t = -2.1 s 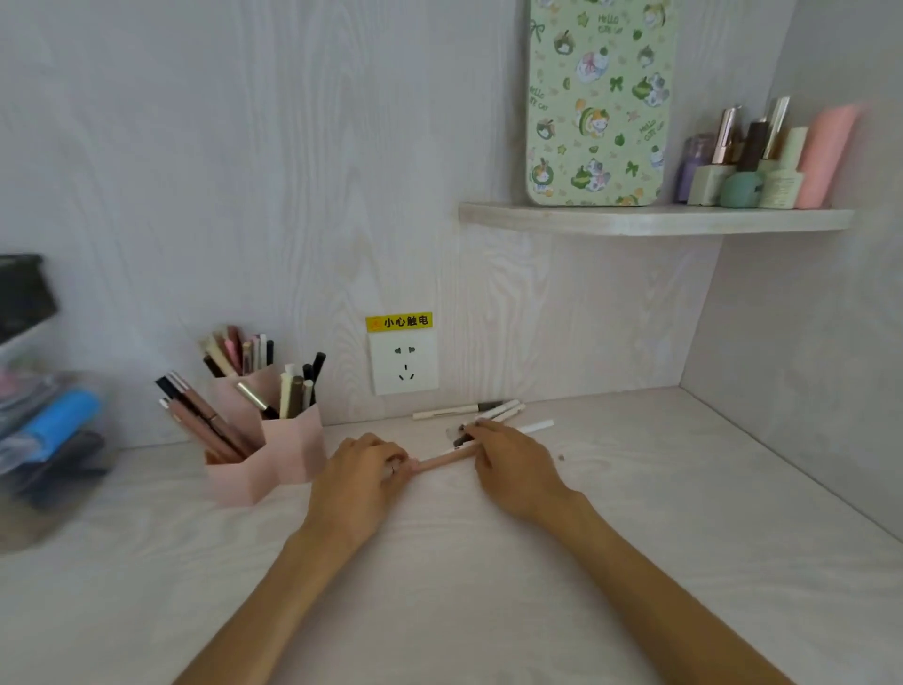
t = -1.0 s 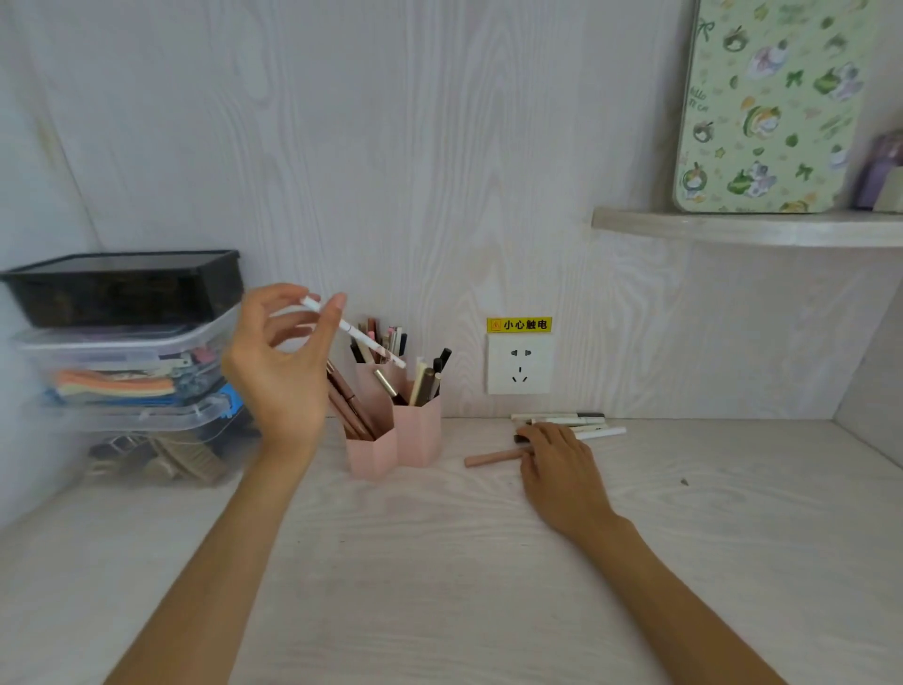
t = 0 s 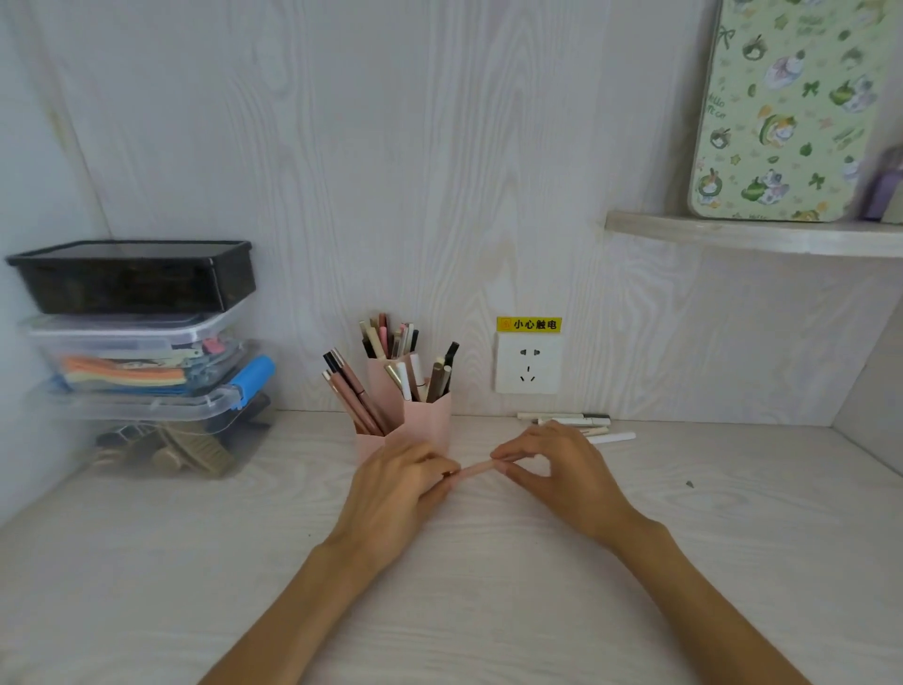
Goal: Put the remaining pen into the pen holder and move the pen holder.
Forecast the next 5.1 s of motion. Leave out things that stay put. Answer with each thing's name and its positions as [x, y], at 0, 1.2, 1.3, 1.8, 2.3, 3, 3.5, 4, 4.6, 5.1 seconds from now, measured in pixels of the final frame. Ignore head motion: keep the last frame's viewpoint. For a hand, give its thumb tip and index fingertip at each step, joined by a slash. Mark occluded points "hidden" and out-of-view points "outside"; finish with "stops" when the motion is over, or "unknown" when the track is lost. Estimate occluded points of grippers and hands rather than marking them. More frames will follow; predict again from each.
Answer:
pink pen: [476, 469] [344, 392] [344, 390] [348, 402] stops
cream pen with gray cap: [581, 432] [581, 432] [581, 432] [581, 432] [509, 477] [404, 336] [423, 359] hidden hidden hidden
plain white pen: [604, 439] [604, 439] [604, 439] [604, 439] [604, 439] [604, 439] [604, 439] [604, 439] [535, 454] [410, 249]
left hand: [457, 481]/[459, 473] [386, 444]/[356, 413] [384, 442]/[354, 411] [413, 470]/[402, 461] [473, 467]/[485, 456] [385, 344]/[357, 316] [436, 336]/[417, 323] [441, 364]/[417, 371] [375, 434]/[315, 402] [377, 438]/[363, 420]
right hand: [495, 465]/[489, 455] [358, 393]/[331, 353] [354, 393]/[330, 345] [560, 437]/[546, 407] [545, 461]/[519, 429] [524, 462]/[522, 438] [538, 455]/[535, 424] [564, 453]/[550, 417] [538, 450]/[534, 443] [423, 238]/[436, 197]

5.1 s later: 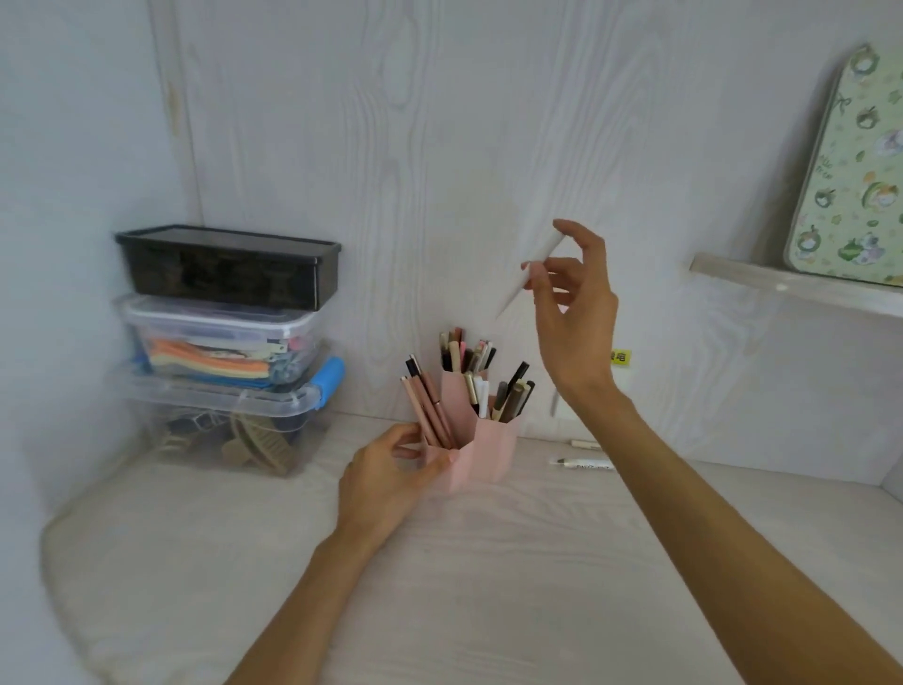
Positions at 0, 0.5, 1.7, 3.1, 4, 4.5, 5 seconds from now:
plain white pen: [529, 273] [480, 391] hidden hidden hidden hidden hidden
white pen with black lettering: [586, 465] [586, 465] [586, 465] [458, 420] stops
cream pen with gray cap: [591, 445] [591, 445] [591, 445] [537, 479] [552, 471] [535, 357] [503, 402]
left hand: [453, 453]/[434, 433] [453, 450]/[433, 428] [550, 490]/[564, 464] [458, 395]/[445, 375] [452, 447]/[423, 425] [446, 449]/[427, 431] [444, 448]/[427, 427]
right hand: [538, 263]/[557, 225] [481, 353]/[465, 339] [617, 465]/[613, 438] [564, 484]/[550, 463] [595, 474]/[591, 465] [560, 331]/[569, 315] [509, 385]/[490, 375]

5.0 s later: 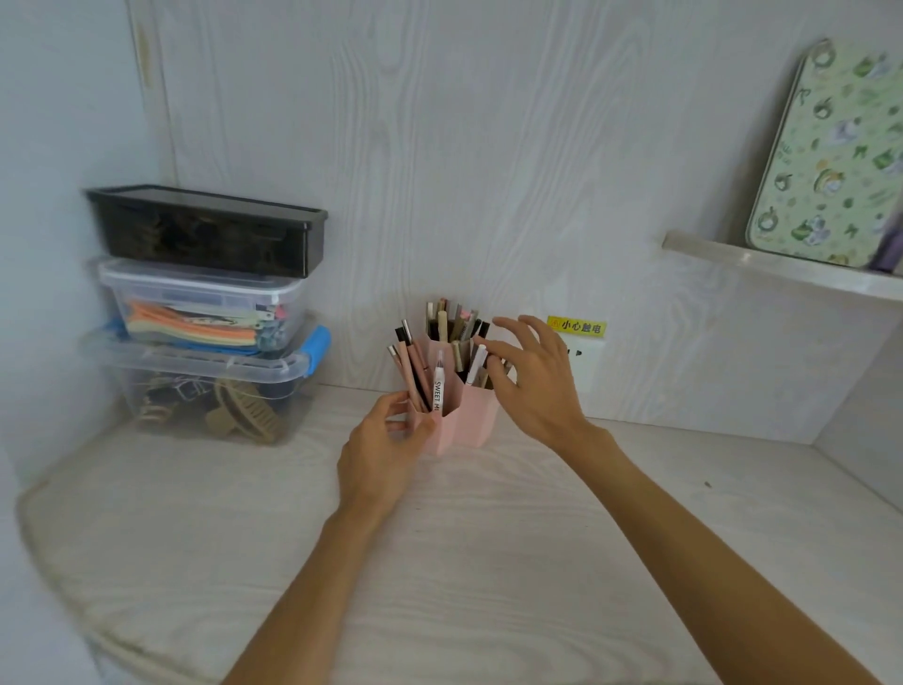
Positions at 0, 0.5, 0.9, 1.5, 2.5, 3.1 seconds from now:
pink pen holder: [454, 410] [453, 411] [530, 424] [817, 461] [835, 452] [843, 450]
left hand: [433, 413]/[415, 394] [457, 428]/[412, 396] [525, 439]/[493, 399] [795, 469]/[784, 433] [821, 454]/[785, 431] [841, 471]/[813, 430]
right hand: [496, 352]/[476, 344] [470, 407]/[500, 369] [541, 421]/[568, 390] [830, 453]/[884, 441] [882, 455]/[897, 439] [886, 460]/outside

